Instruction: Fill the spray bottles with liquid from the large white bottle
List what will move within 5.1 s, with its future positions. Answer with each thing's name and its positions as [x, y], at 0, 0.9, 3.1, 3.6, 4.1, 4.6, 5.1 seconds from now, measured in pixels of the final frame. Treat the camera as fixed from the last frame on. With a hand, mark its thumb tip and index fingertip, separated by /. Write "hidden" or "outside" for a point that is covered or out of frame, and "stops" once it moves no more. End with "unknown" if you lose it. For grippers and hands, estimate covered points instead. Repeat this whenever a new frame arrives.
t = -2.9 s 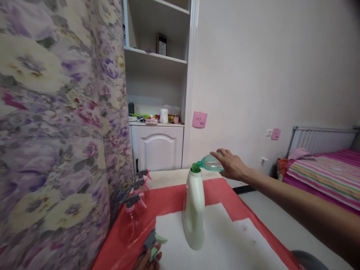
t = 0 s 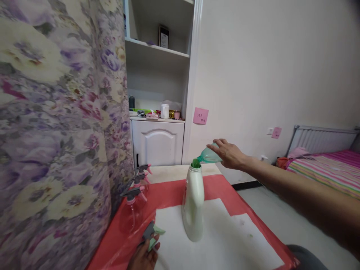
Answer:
translucent green spray bottle body: [211, 154] [201, 152] [235, 237] [235, 244] [239, 242] [240, 244] [243, 248]
gray and pale green trigger spray head: [151, 233] [149, 234] hidden [213, 190] [225, 208] [231, 209] [231, 207]
right hand: [225, 156]/[208, 146] [208, 153]/[196, 151] [247, 261]/[228, 220] outside/[231, 224] outside/[233, 224] outside/[233, 225] outside/[234, 228]

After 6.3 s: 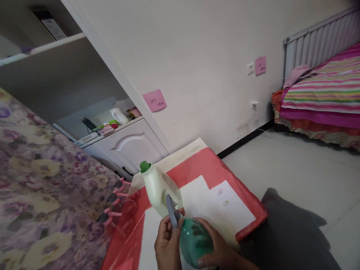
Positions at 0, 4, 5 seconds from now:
left hand: [180, 220]/[176, 214] [179, 222]/[185, 214] [178, 224]/[182, 218]

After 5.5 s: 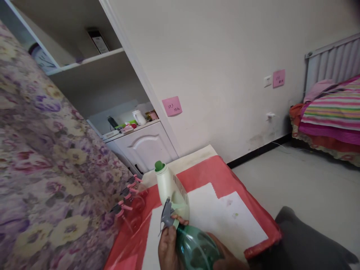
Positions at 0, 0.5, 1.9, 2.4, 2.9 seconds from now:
translucent green spray bottle body: [196, 248] hidden [200, 236] [203, 243] [203, 247]
gray and pale green trigger spray head: [169, 214] [177, 214] [167, 217] [172, 217] [173, 218]
left hand: [175, 226]/[177, 219] [180, 226]/[185, 220] [172, 226]/[174, 215] [176, 228]/[181, 219] [179, 228]/[183, 221]

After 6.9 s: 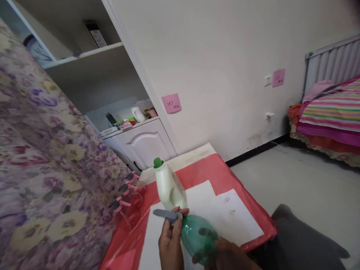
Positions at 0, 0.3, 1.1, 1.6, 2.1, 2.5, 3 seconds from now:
gray and pale green trigger spray head: [168, 215] [162, 214] [165, 215] [168, 213] [168, 211] [169, 210] [172, 207]
left hand: [178, 217]/[177, 209] [170, 215]/[171, 208] [174, 215]/[174, 209] [176, 216]/[178, 209] [178, 214]/[178, 208] [180, 211]/[180, 207] [182, 211]/[183, 207]
right hand: [215, 244]/[199, 233] [209, 268]/[206, 220] [206, 254]/[216, 220] [206, 257]/[217, 220] [206, 259]/[216, 220] [209, 251]/[220, 222] [216, 242]/[205, 230]

